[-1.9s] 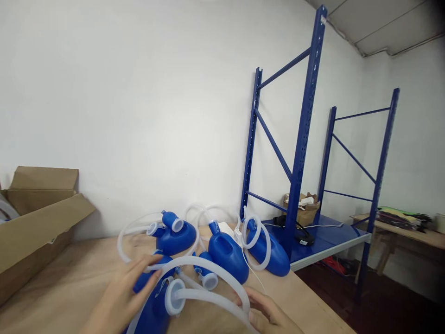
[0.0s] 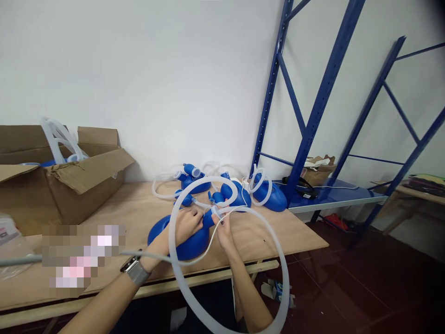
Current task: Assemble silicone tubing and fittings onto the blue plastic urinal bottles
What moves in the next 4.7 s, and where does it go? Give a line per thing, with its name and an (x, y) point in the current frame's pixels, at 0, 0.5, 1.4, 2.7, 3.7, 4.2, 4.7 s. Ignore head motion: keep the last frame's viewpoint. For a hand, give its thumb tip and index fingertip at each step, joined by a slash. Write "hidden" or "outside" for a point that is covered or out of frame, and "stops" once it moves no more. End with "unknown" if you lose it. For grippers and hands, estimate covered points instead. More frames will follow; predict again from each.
blue plastic urinal bottle: (179, 239) (179, 243) (179, 241) (178, 234) (183, 228) (181, 226) (185, 232)
translucent corrugated tube with cap: (179, 199) (173, 199) (171, 206) (173, 210) (170, 212) (177, 228) (175, 218)
left hand: (200, 218)/(199, 218) (198, 220)/(196, 222) (199, 219)/(197, 225) (195, 222)/(199, 224) (199, 205)/(201, 212) (198, 211)/(207, 211) (203, 221)/(205, 212)

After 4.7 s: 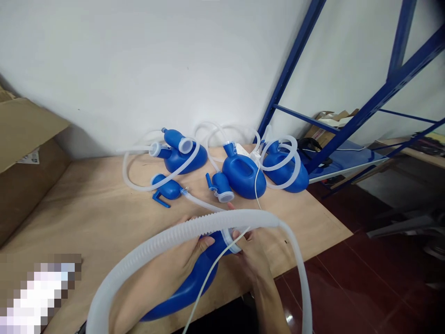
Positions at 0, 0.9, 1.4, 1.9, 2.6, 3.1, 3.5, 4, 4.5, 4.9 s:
blue plastic urinal bottle: (182, 283) (172, 282) (154, 288) (140, 284) (134, 246) (130, 242) (131, 239) (131, 226) (123, 213) (111, 212)
translucent corrugated tube with cap: (160, 243) (176, 223) (186, 229) (182, 215) (175, 202) stops
white plastic ring: hidden hidden hidden (201, 228) (201, 228) (179, 199) (178, 196) (175, 201) (172, 207) (169, 212)
left hand: (210, 251)/(212, 230) (205, 234)/(216, 225) unknown
right hand: (228, 227)/(223, 208) (220, 243)/(226, 227) (203, 221)/(196, 227) (222, 205)/(214, 214) (254, 259)/(249, 274) (175, 205)/(183, 209) (174, 196)/(185, 203) (168, 180)/(182, 190) (185, 193)/(192, 197) (177, 190)/(179, 185)

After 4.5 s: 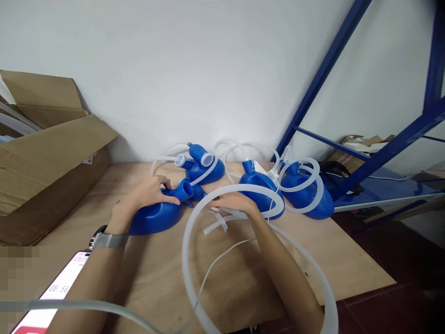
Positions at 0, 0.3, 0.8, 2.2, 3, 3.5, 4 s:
blue plastic urinal bottle: (149, 214) (140, 212) (130, 207) (132, 202) stops
translucent corrugated tube with cap: (195, 212) (195, 212) hidden (221, 193) (221, 197) (240, 196) (230, 194)
blue funnel cup with handle: (196, 193) (191, 189) hidden (205, 187) (201, 183) (231, 170) (216, 179)
white plastic ring: hidden hidden hidden (185, 190) (183, 182) (219, 167) (203, 177)
translucent lid with tether: hidden hidden hidden (185, 187) (177, 182) (164, 190) (181, 204)
left hand: (180, 200)/(169, 192) (166, 195)/(157, 189) (174, 183)/(170, 176) (192, 169)/(188, 179) (174, 163)/(172, 174) (177, 174)/(165, 184) (202, 186)/(195, 185)
right hand: (204, 204)/(210, 208) (195, 200)/(198, 195) unknown

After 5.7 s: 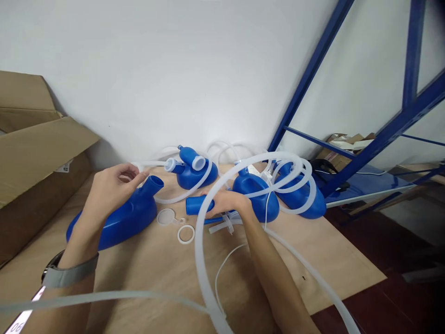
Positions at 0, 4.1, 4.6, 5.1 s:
translucent corrugated tube with cap: (210, 197) (257, 231) (251, 234) (251, 246)
blue funnel cup with handle: (202, 205) (199, 170) (208, 159) (215, 163)
white plastic ring: (136, 171) hidden hidden (170, 234)
left hand: (148, 173)/(138, 180) (209, 207)/(206, 217) (206, 186)/(206, 196) (198, 195)/(199, 216)
right hand: (206, 219)/(199, 202) (208, 159)/(197, 164) (212, 156)/(200, 158) (228, 154)/(191, 169)

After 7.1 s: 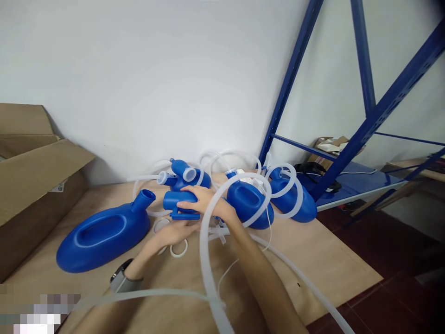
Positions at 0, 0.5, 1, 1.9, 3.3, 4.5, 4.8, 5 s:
blue plastic urinal bottle: (104, 237) (104, 237) (104, 237) (106, 231) (113, 224) (114, 229) (112, 229) (110, 231)
blue funnel cup with handle: (181, 203) (187, 216) (186, 212) stops
white plastic ring: (160, 249) (157, 245) (156, 228) (151, 198) stops
translucent lid with tether: (161, 225) (161, 225) (161, 225) (161, 225) (161, 225) (163, 229) (158, 207) (159, 199)
right hand: (176, 205)/(179, 190) (189, 225)/(181, 209) (171, 222)/(166, 190) (158, 189)/(155, 190) (150, 202)/(153, 192) (163, 240)/(158, 227) (165, 205)/(153, 193) (167, 192)/(161, 187)

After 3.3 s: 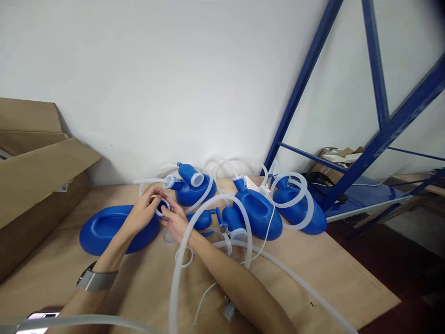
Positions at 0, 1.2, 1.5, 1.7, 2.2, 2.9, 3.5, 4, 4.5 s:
blue plastic urinal bottle: (120, 229) (120, 234) (118, 234) (118, 236) (117, 236) (116, 237) (113, 239) (114, 239) (118, 237)
translucent lid with tether: (169, 236) (170, 235) (171, 214) (170, 205) (173, 196) (158, 210) (159, 209) (158, 211) (159, 213)
left hand: (163, 195)/(164, 195) (151, 199)/(152, 200) (155, 201)/(155, 202) (161, 205)/(162, 187) (173, 220)/(171, 184) (155, 212)/(159, 204) (164, 219)/(164, 205) (158, 212)/(163, 199) (155, 207)/(153, 215)
right hand: (158, 206)/(160, 196) (167, 247)/(163, 232) (174, 211)/(162, 198) (176, 197)/(169, 191) (175, 200)/(182, 189) (154, 225)/(158, 194) (162, 220)/(160, 197) (151, 229)/(160, 200) (161, 204)/(159, 202)

